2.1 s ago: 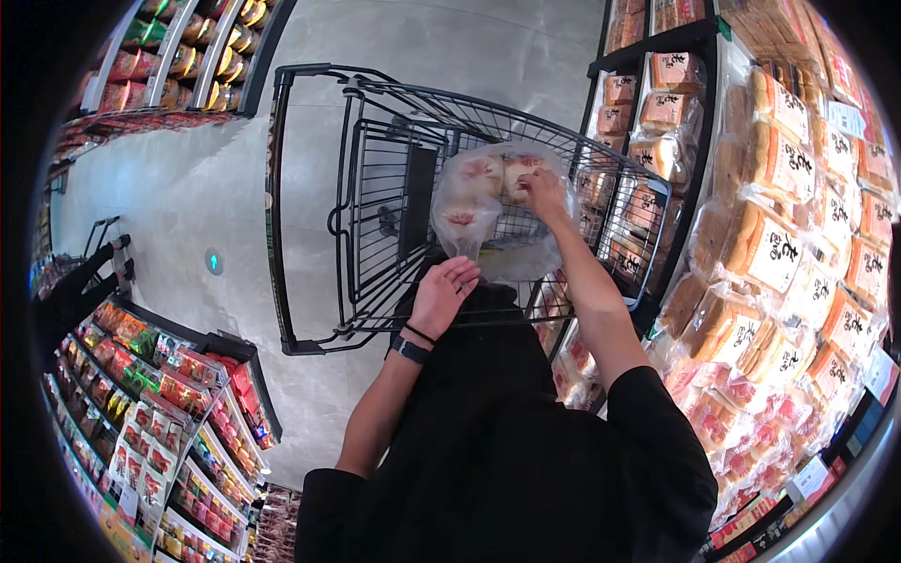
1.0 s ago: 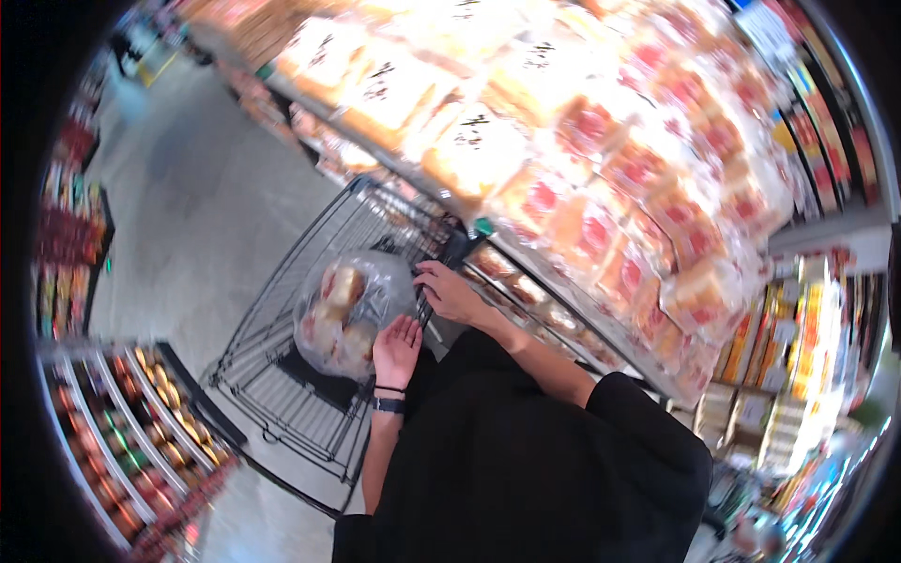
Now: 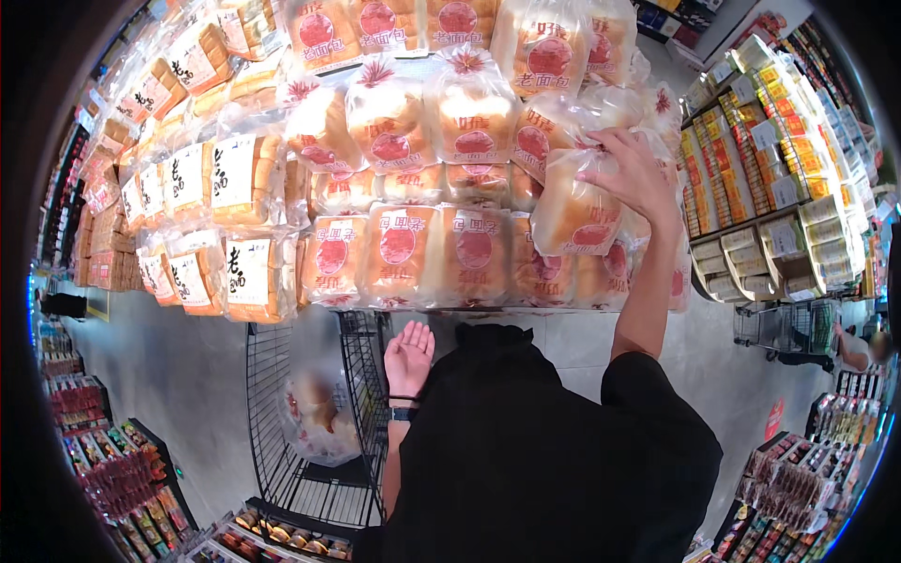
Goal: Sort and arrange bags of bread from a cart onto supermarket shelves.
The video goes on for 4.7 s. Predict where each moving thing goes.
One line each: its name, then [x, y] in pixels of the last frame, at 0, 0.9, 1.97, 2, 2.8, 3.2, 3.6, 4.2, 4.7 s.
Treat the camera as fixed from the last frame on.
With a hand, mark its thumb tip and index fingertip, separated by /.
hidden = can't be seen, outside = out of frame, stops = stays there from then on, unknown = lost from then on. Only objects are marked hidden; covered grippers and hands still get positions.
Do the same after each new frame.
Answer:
bread loaf in red-printed bag: [579, 204] [530, 266] [285, 418] [283, 419] [301, 424] [333, 399] stops
large clear plastic bag: [324, 408] [324, 408] [324, 408] [324, 408] [350, 396] [335, 406] [338, 399] [328, 414] [324, 411]
left hand: [400, 333]/[412, 323] [426, 300]/[464, 285] [338, 450]/[335, 436] [339, 447]/[338, 435] [360, 353]/[363, 350] [345, 358]/[349, 347] [360, 353]/[364, 347] [354, 377]/[354, 368] [336, 358]/[342, 346]
right hand: [587, 173]/[595, 137] [569, 176]/[548, 189] [268, 413]/[269, 402] [266, 415]/[267, 405] [289, 417]/[289, 411] [331, 401]/[328, 395] [328, 399]/[325, 398] [337, 383]/[327, 386] [411, 253]/[401, 250]

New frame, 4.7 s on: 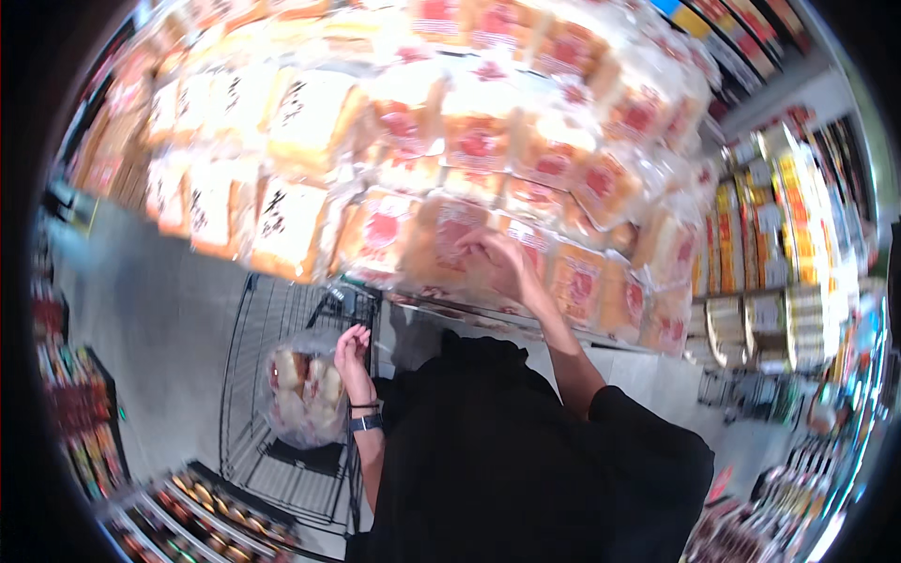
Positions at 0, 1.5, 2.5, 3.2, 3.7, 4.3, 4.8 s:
bread loaf in red-printed bag: [669, 246] [674, 271] [438, 339] [311, 353] [259, 373] [290, 357] [306, 351]
large clear plastic bag: [307, 391] [307, 391] [307, 391] [307, 391] [317, 382] [321, 372] [319, 379]
left hand: [349, 336]/[357, 326] [431, 315]/[441, 309] [371, 362]/[394, 337] [329, 386]/[338, 370] [348, 330]/[343, 316] [361, 314]/[359, 308] [348, 317]/[356, 314]
right hand: [475, 249]/[466, 244] [703, 255]/[705, 244] [455, 292]/[442, 269] [304, 342]/[305, 333] [246, 361]/[239, 354] [275, 353]/[276, 346] [291, 340]/[294, 335]

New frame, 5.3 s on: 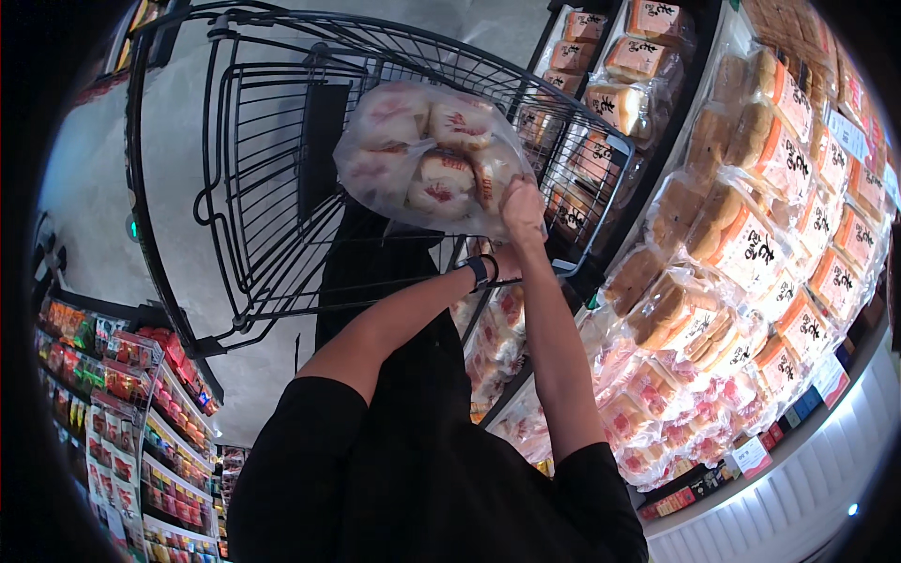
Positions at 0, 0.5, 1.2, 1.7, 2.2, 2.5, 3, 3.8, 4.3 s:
bread loaf in red-printed bag: [442, 183] [442, 183] [442, 183] [442, 188] [544, 301] [558, 376] [551, 402] [521, 398] [556, 392]
left hand: [539, 263]/[548, 238] [432, 186]/[439, 180] [411, 234]/[413, 231] [396, 227]/[400, 221] [425, 227]/[442, 223] [495, 338]/[523, 327] [506, 414]/[514, 378] [460, 409]/[475, 364] [506, 399]/[518, 358]
right hand: [513, 189]/[516, 186] [491, 205]/[500, 182] [447, 203]/[448, 188] [459, 195]/[461, 182] [589, 334]/[580, 323] [620, 405]/[617, 382] [609, 409]/[607, 390] [597, 408]/[591, 394] [616, 411]/[613, 391]

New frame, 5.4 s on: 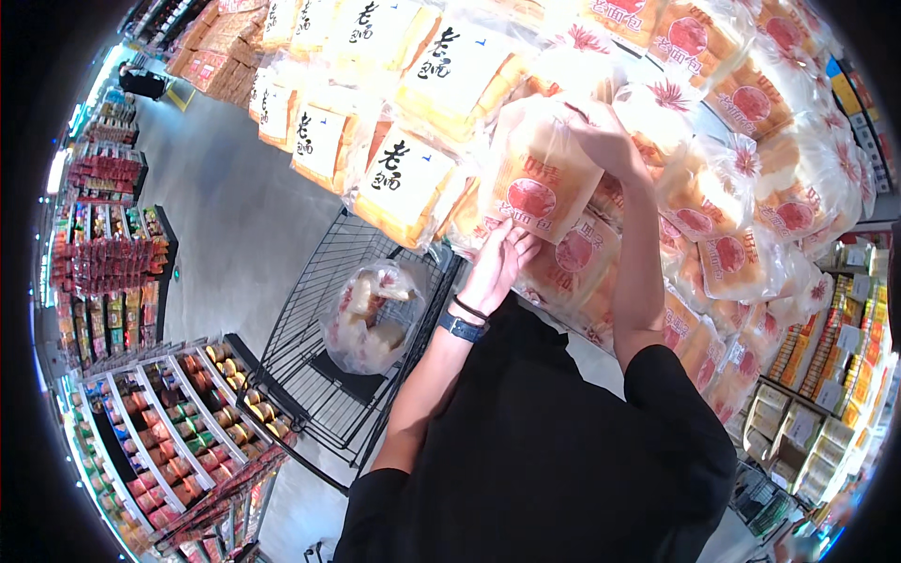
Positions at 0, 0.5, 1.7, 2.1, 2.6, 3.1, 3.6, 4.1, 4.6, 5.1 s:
bread loaf in red-printed bag: [376, 346] [376, 346] [376, 346] [376, 346] [376, 346] [372, 358] [377, 346] [355, 337] [382, 344] [435, 333]
left hand: [506, 221]/[525, 213] [522, 251]/[545, 219] [500, 262]/[524, 230] [386, 352]/[379, 338] [395, 356]/[390, 350] [381, 372]/[376, 366] [383, 373]/[380, 370] [377, 355]/[377, 348] [323, 360]/[349, 336] [359, 355]/[391, 332]
right hand: [561, 115]/[553, 106] [573, 108]/[574, 89] [610, 118]/[603, 104] [400, 279]/[390, 276] [401, 337]/[398, 331] [371, 352]/[363, 345] [380, 343]/[378, 337] [362, 321]/[357, 304] [402, 296]/[401, 296] [476, 271]/[471, 260]

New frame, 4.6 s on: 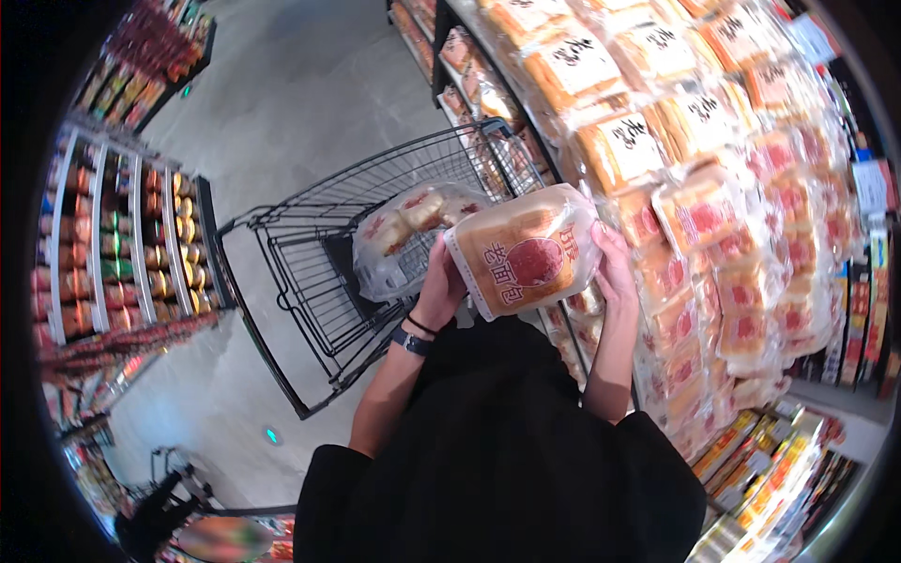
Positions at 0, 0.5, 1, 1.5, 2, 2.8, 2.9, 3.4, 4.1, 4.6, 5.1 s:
bread loaf in red-printed bag: [524, 253] [577, 270] [668, 299] [720, 272] [713, 263] [718, 271] [718, 271] [730, 274] stops
left hand: [442, 233]/[479, 228] [509, 249]/[540, 248] [625, 265]/[640, 278] [691, 269]/[685, 275] [690, 273]/[686, 274] [681, 295]/[679, 272] [678, 295]/[675, 271] [674, 289]/[673, 269] [676, 290]/[678, 277] [526, 263]/[536, 241] [396, 290]/[406, 270]
right hand: [596, 223]/[583, 222] [646, 242]/[635, 234] [721, 288]/[712, 282] [753, 271]/[747, 268] [748, 257]/[748, 250] [757, 292]/[765, 286] [758, 294]/[760, 289] [750, 289]/[752, 284] [733, 288]/[733, 280] [562, 250]/[559, 239] [464, 225]/[467, 206]

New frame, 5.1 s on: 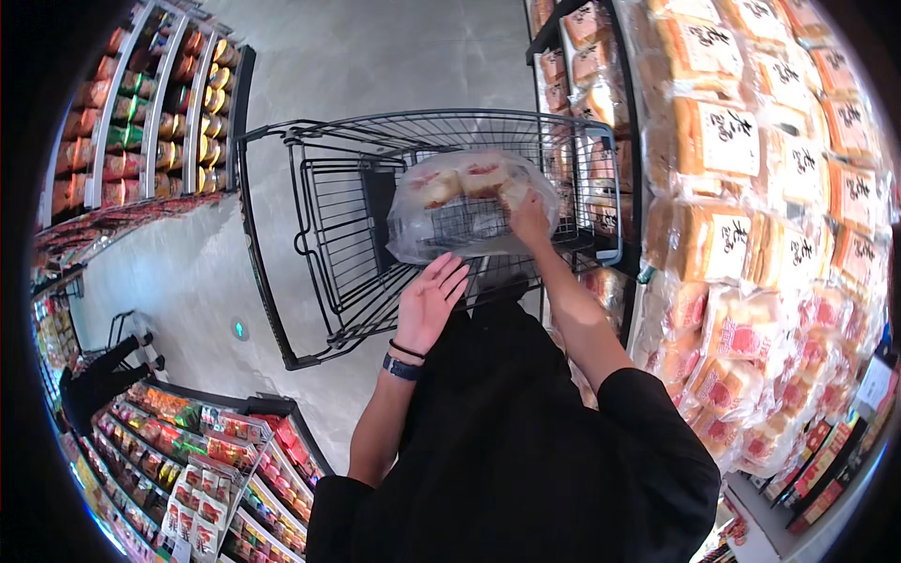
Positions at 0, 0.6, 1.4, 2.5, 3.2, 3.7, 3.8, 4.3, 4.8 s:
bread loaf in red-printed bag: [524, 197] [504, 220] [606, 361] [704, 426] [709, 432] stops
left hand: [436, 276]/[452, 254] [417, 249]/[432, 237] [543, 314]/[576, 309] [688, 398]/[679, 402] [681, 403]/[677, 403] [663, 400]/[668, 401] [646, 387]/[656, 388] [515, 305]/[538, 299] unknown
right hand: [519, 211]/[530, 192] [531, 217]/[536, 218] [680, 363]/[675, 347] [732, 430]/[735, 422] [689, 460]/[698, 458] [696, 441]/[705, 439] [694, 427]/[703, 424] [608, 337]/[608, 329] [525, 275]/[524, 260]

